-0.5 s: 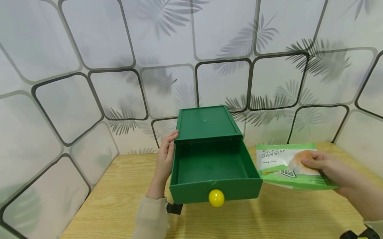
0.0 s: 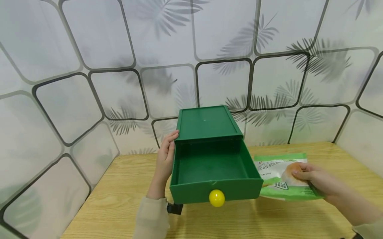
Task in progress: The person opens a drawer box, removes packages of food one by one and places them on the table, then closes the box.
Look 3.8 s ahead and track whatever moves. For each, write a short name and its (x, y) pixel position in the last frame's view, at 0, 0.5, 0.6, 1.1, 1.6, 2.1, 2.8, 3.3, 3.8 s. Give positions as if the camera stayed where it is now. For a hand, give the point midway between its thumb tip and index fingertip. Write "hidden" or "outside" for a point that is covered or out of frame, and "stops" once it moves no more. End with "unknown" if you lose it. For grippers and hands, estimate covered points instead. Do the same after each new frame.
corn starch package: hidden hidden (278, 183) (274, 184) (276, 186) (277, 188) (272, 188) (271, 188) (267, 185)

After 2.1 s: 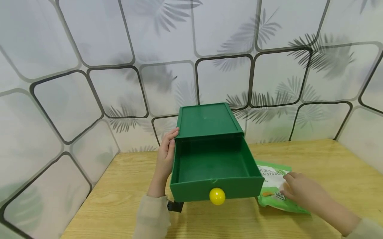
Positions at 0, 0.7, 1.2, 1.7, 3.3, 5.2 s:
corn starch package: (278, 186) (274, 185) (271, 185) (267, 181) hidden hidden
right hand: (282, 185) (262, 197) (261, 201) (258, 197) unknown

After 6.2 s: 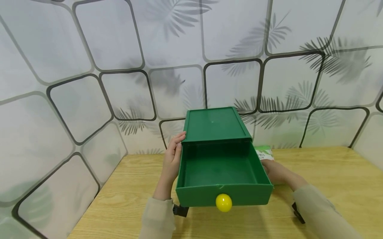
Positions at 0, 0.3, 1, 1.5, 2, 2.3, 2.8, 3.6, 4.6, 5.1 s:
corn starch package: (265, 157) (270, 165) stops
right hand: (253, 170) (256, 157) (259, 141) (265, 142) (261, 154) (252, 167) (233, 188) (216, 212) stops

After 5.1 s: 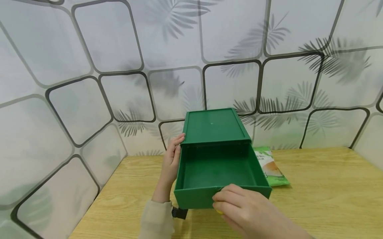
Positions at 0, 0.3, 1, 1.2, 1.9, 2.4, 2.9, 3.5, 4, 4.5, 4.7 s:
green drawer with yellow knob: (222, 191) (221, 189) (221, 186) (221, 185) (219, 177) (218, 169) (217, 164) (217, 159) (217, 157) stops
right hand: (213, 214) (211, 212) (213, 206) (216, 204) (214, 195) (213, 182) (213, 174) (213, 167) (213, 162) stops

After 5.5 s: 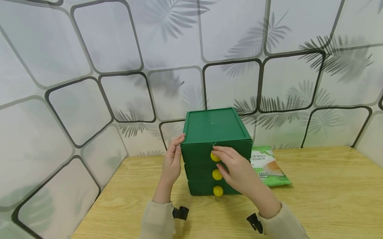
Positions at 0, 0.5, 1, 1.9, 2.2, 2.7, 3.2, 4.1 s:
right hand: (214, 159) (213, 160) (214, 160) (212, 172) (212, 174) (212, 177) stops

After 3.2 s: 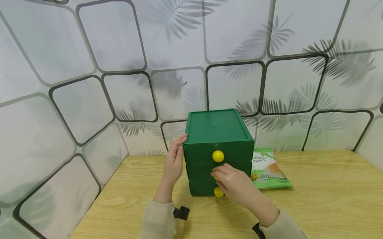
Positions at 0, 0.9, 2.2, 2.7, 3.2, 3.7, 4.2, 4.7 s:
green drawer with yellow knob: (218, 173) (218, 173) (219, 174) (219, 177) (220, 180) (221, 183) (221, 185) (221, 189)
right hand: (214, 179) (215, 178) (217, 179) (217, 183) (218, 188) (218, 193) (218, 195) (218, 203)

